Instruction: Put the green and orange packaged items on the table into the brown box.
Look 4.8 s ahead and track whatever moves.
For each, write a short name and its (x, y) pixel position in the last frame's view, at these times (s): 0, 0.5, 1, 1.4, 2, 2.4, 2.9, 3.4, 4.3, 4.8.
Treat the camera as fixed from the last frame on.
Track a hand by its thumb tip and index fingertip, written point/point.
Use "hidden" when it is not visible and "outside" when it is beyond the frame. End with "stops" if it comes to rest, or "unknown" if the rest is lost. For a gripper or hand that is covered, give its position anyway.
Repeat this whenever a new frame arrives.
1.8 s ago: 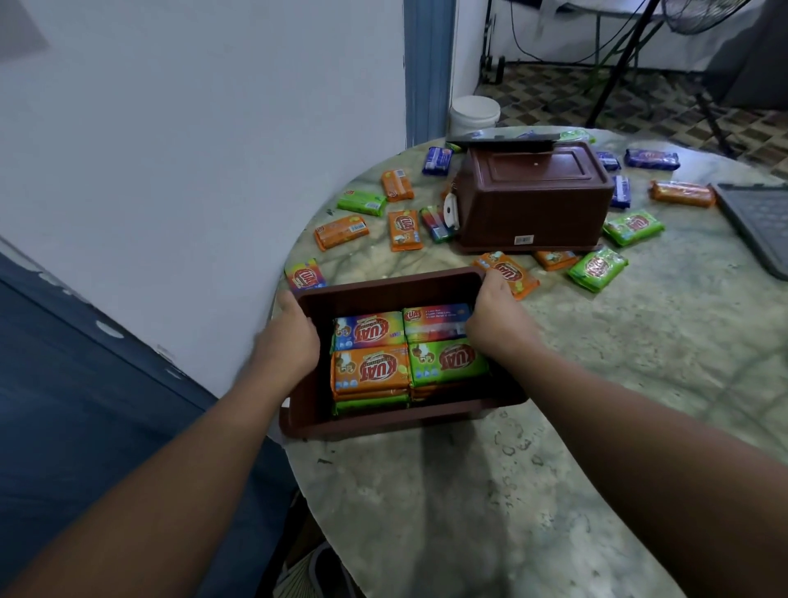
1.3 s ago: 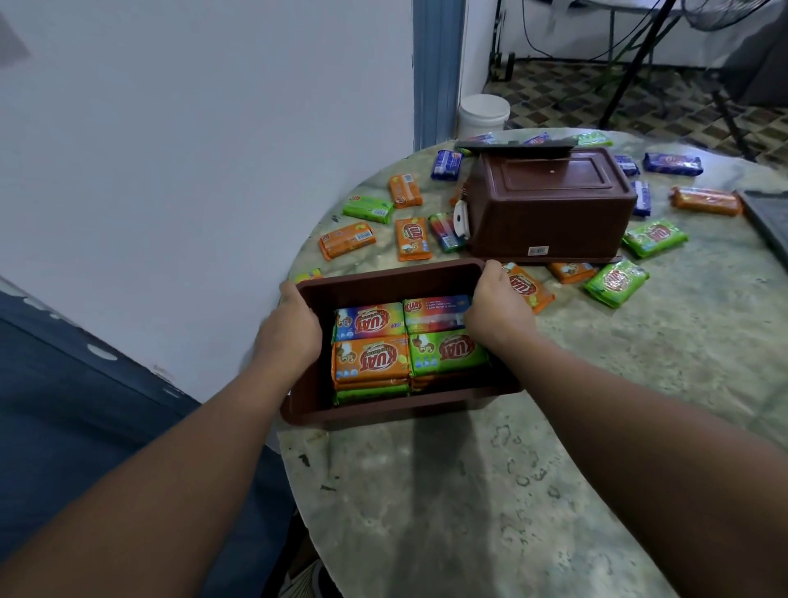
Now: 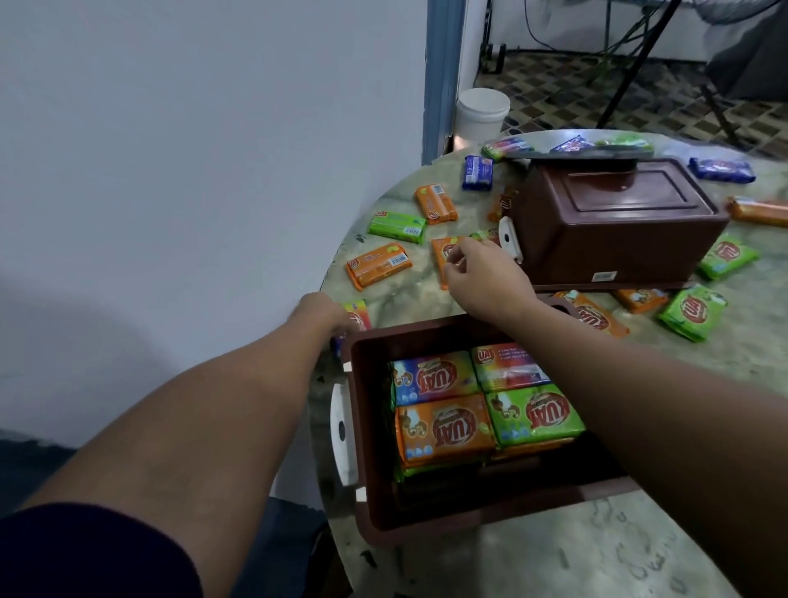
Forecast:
brown plastic box: (474, 425) (474, 425) (474, 425) (474, 425) (474, 425) (474, 425) (474, 425) (474, 425) (490, 415) (476, 398)
rainbow-colored packet: (353, 321) (371, 320) (331, 272) (352, 268) (378, 243) (419, 263) (449, 335) (444, 364) (420, 335) (420, 335)
orange packet: (378, 265) (378, 265) (374, 264) (387, 291) (421, 239) (480, 254) (500, 334) (495, 354) (496, 328) (496, 328)
left hand: (374, 335)/(340, 326) (376, 335)/(361, 326) (339, 288)/(331, 276) (361, 285)/(344, 273) (394, 258)/(372, 247) (450, 288)/(416, 266) (490, 385)/(460, 315) (467, 401)/(465, 364) (401, 368)/(366, 338) (359, 371)/(332, 355)
right hand: (448, 263)/(449, 261) (412, 282)/(413, 256) (398, 293)/(374, 253) (398, 306)/(407, 266) (414, 270)/(449, 225) (479, 302)/(517, 253) (522, 379)/(533, 320) (526, 385)/(508, 326) (572, 349)/(594, 303) (565, 342)/(566, 325)

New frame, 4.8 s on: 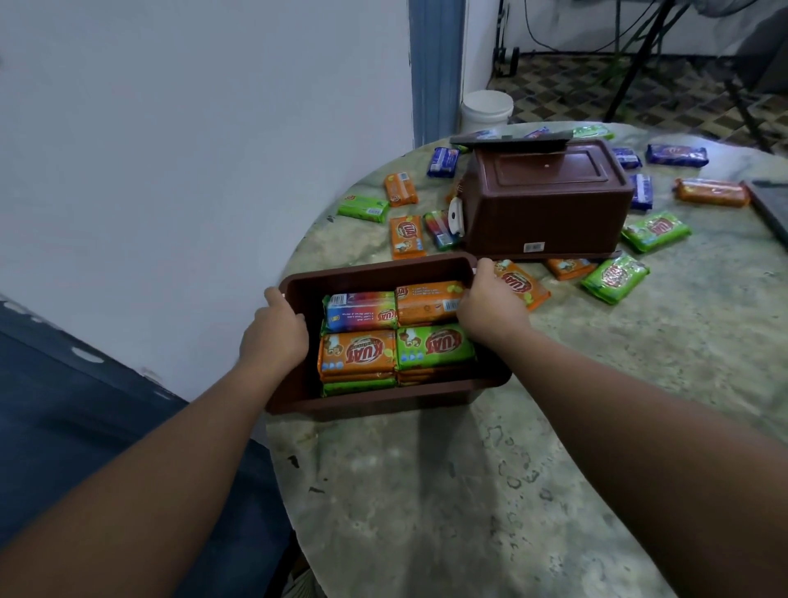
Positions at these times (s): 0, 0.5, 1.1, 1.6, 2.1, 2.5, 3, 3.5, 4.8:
brown plastic box: (392, 338) (383, 311) (376, 301) (381, 311) stops
green packet: (363, 208) (363, 208) (363, 208) (363, 208) (363, 208) (376, 210) (368, 216) (361, 195) (362, 242)
orange packet: (406, 235) (406, 235) (406, 235) (406, 235) (406, 235) (406, 235) (407, 237) (407, 235) (422, 232)
left hand: (297, 314)/(277, 301) (296, 285)/(279, 272) (305, 264)/(279, 246) (340, 202)/(338, 210) (351, 207)/(357, 202) (349, 218)/(368, 198) (365, 236)/(363, 203) (368, 213)/(357, 193) (372, 268)/(357, 225)
right hand: (470, 293)/(473, 279) (458, 272)/(465, 257) (455, 264)/(468, 258) (416, 209)/(427, 207) (389, 201)/(403, 201) (389, 210)/(404, 211) (386, 232)/(420, 210) (392, 248)/(422, 219) (400, 259)/(433, 216)

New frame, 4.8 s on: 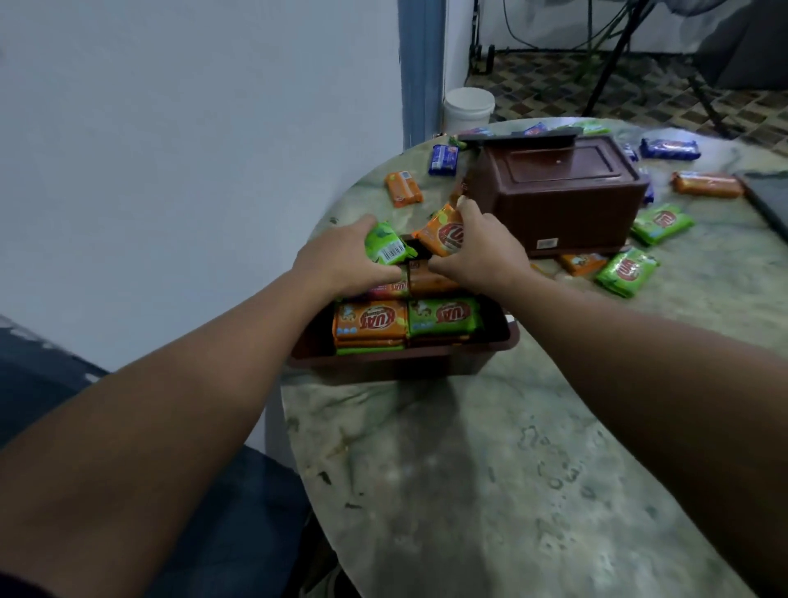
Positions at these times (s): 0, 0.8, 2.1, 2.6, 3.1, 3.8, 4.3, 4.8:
brown plastic box: (404, 323) (404, 323) (400, 305) (401, 306) (405, 337) (417, 362) (451, 404) (482, 430)
green packet: (387, 245) (383, 314) (369, 326) stops
orange packet: (443, 232) (435, 292) (442, 321) stops
left hand: (399, 271)/(378, 227) (393, 340)/(394, 286) (314, 291)/(290, 286) (311, 288)/(297, 284) (305, 337)/(288, 333) (310, 377)/(292, 376) (344, 445)/(319, 439) (383, 494)/(354, 496)
right hand: (427, 261)/(456, 215) (430, 330)/(426, 269) (473, 281)/(486, 262) (472, 282)/(484, 265) (481, 297)/(486, 275) (493, 311)/(488, 283) (529, 338)/(514, 313) (553, 353)/(535, 332)

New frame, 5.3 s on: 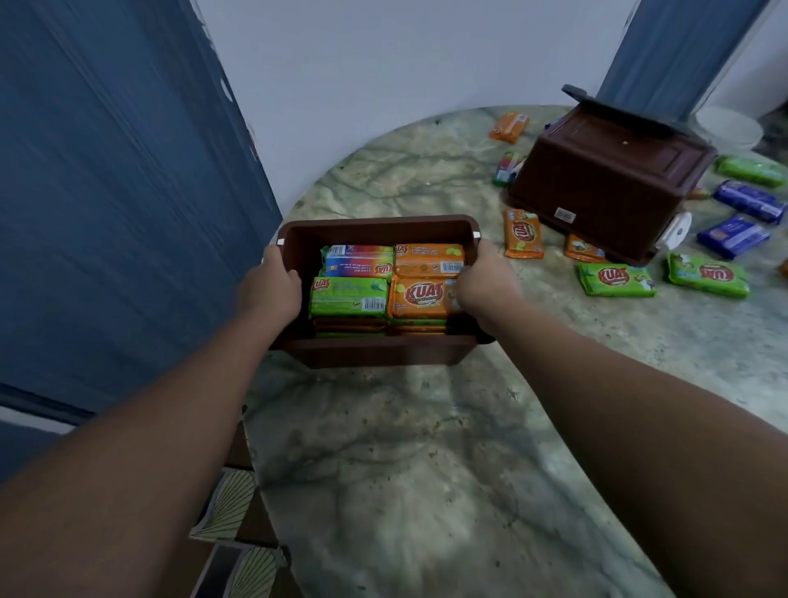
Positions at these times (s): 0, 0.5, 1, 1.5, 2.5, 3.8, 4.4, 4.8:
brown plastic box: (382, 291) (408, 334) (424, 358) (469, 411) (609, 513) outside outside outside
left hand: (289, 268)/(277, 265) (298, 320)/(280, 315) (307, 350)/(290, 340) (342, 418)/(316, 406) (459, 530)/(424, 517) outside outside outside
right hand: (471, 271)/(467, 255) (493, 298)/(486, 283) (503, 314)/(495, 294) (540, 346)/(527, 326) (666, 408)/(644, 384) outside outside outside

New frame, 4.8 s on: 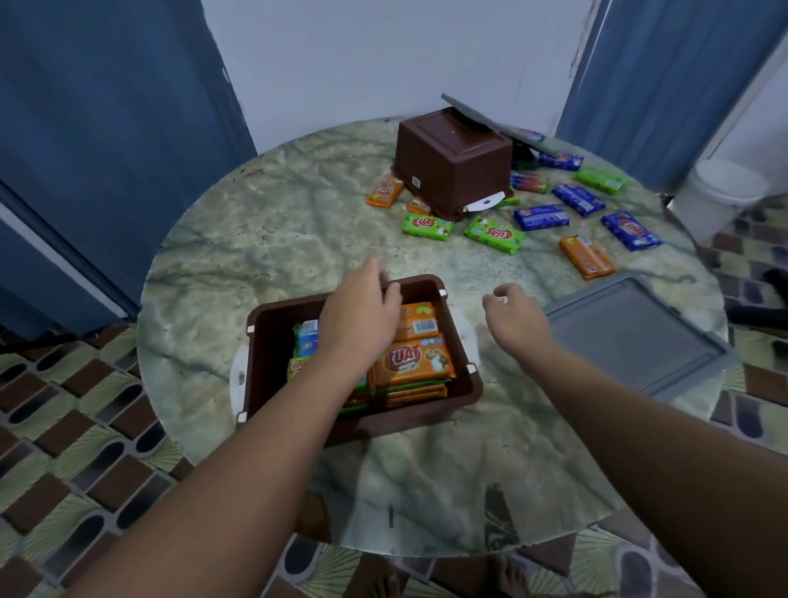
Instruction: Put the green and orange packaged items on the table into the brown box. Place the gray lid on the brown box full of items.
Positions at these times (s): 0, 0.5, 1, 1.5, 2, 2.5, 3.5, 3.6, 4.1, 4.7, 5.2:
gray plastic lid: (630, 339) (630, 339) (591, 362) (573, 362) (549, 333) (493, 288) (346, 354) (343, 357) (351, 356) (360, 358) (360, 351)
left hand: (396, 280)/(387, 281) (521, 279)/(514, 290) (547, 339)/(524, 343) (569, 345)/(540, 353) (529, 290)/(497, 299) (466, 228)/(453, 244) (250, 321)/(239, 338) (248, 323)/(238, 340) (336, 328)/(282, 295) (331, 341)/(284, 301) (279, 349)/(255, 373)
right hand: (489, 291)/(496, 289) (538, 287)/(536, 289) (617, 303)/(614, 294) (646, 314)/(658, 293) (637, 295)/(654, 289) (607, 237)/(602, 241) (435, 282)/(440, 279) (432, 286)/(438, 283) (385, 293)/(396, 267) (385, 304)/(414, 261) (413, 300)/(439, 309)

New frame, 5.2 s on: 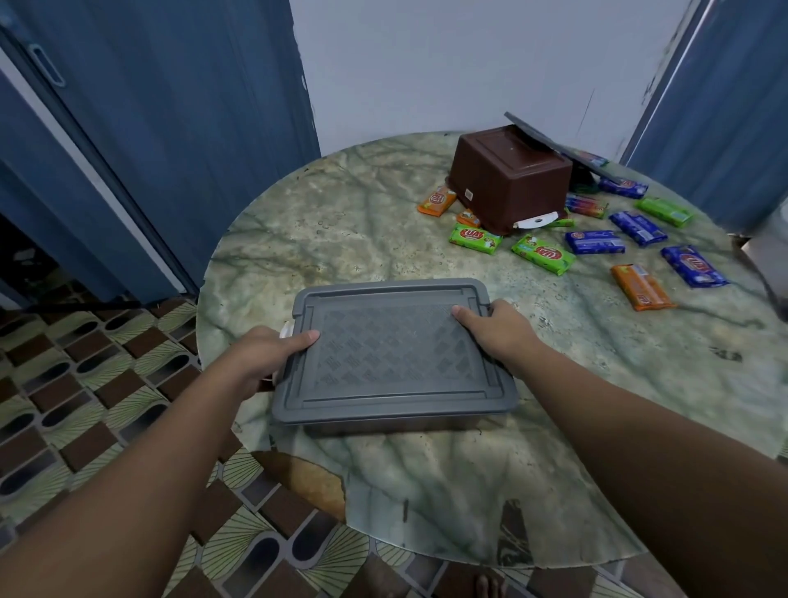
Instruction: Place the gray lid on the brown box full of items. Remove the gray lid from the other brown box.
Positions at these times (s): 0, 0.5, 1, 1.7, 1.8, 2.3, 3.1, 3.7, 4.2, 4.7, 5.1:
brown plastic box: (394, 425) (394, 425) (394, 425) (394, 425) (394, 425) (394, 425) (392, 428) (379, 448) (381, 450) hidden hidden
gray plastic lid: (394, 349) (395, 349) (395, 351) (394, 352) (394, 352) (393, 350) (393, 352) (383, 368) (389, 358) stops
left hand: (322, 332)/(298, 352) (299, 349)/(295, 345) (300, 346)/(295, 345) (300, 347)/(295, 344) (299, 347)/(294, 345) (304, 350)/(299, 347) (308, 352)/(301, 347) (293, 362)/(282, 360) (395, 262)/(388, 268) (528, 241)/(515, 234) (541, 240)/(528, 235)
right hand: (454, 304)/(479, 317) (456, 303)/(485, 310) (463, 315)/(497, 343) (479, 306)/(486, 323) (491, 305)/(485, 317) (479, 318)/(478, 328) (481, 335)/(474, 338) (473, 361)/(459, 349) (509, 293)/(502, 307) (569, 251)/(555, 250) (576, 239)/(565, 236)

